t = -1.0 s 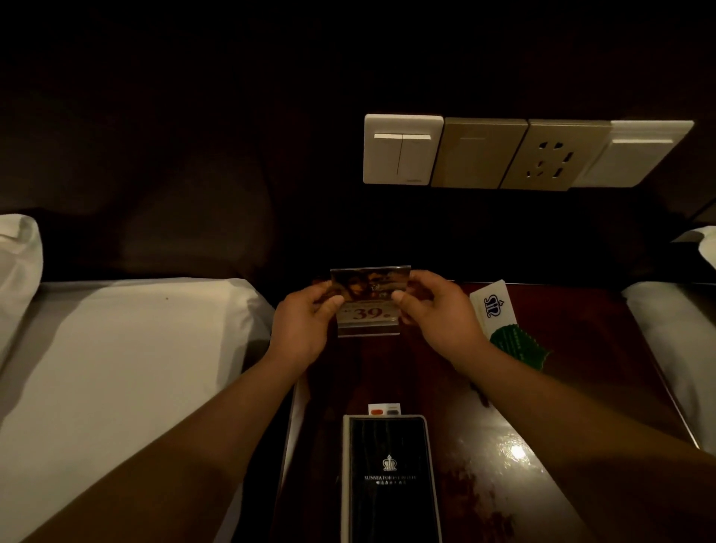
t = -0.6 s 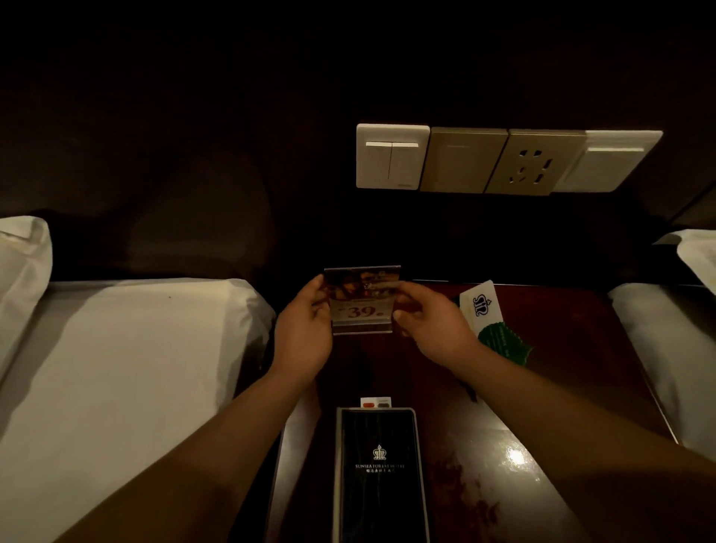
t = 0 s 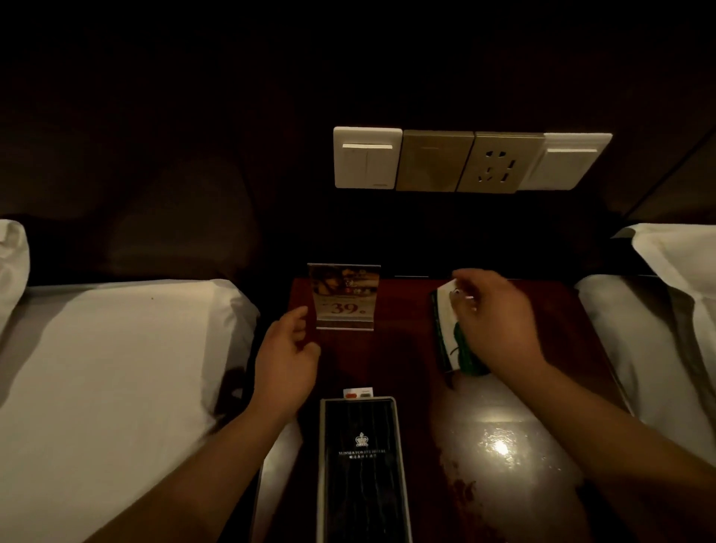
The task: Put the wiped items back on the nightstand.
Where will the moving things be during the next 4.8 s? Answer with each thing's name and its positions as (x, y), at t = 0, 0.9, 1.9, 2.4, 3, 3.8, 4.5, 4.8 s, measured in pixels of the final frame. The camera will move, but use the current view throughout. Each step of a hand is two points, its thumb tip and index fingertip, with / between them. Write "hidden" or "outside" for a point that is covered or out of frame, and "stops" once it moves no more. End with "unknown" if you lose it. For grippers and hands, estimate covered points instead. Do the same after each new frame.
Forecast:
white tent card with green leaf: (456, 330) (459, 344) (459, 318) (458, 314) (459, 316) (459, 316) (454, 313) (454, 310)
left hand: (307, 345)/(305, 307) (424, 347)/(407, 302) (427, 350)/(433, 314) (425, 342)/(425, 305) (351, 440)/(331, 382) (346, 513)/(325, 453) (415, 351)/(415, 311) (417, 346)/(427, 308)
right hand: (456, 294)/(456, 270) (495, 345)/(496, 314) (490, 332)/(487, 309) (488, 330)/(487, 307) (447, 456)/(439, 436) (391, 526)/(385, 497) (486, 345)/(481, 316) (486, 343)/(478, 314)

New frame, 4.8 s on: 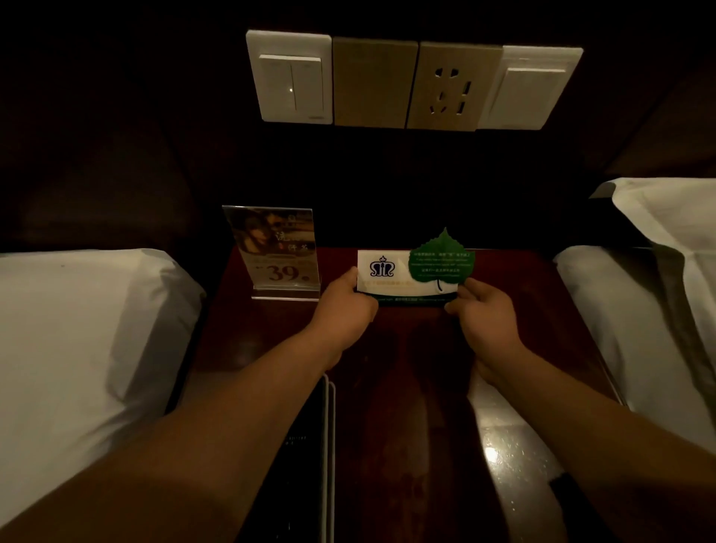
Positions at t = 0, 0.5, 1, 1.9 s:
black hotel notepad folder: (293, 468) (293, 468) (286, 494) (281, 490)
left hand: (366, 314)/(381, 272) (284, 361)/(286, 302) (239, 503)/(249, 438) outside/(241, 458)
right hand: (449, 312)/(441, 279) (458, 345)/(466, 311) (332, 501)/(320, 473) outside

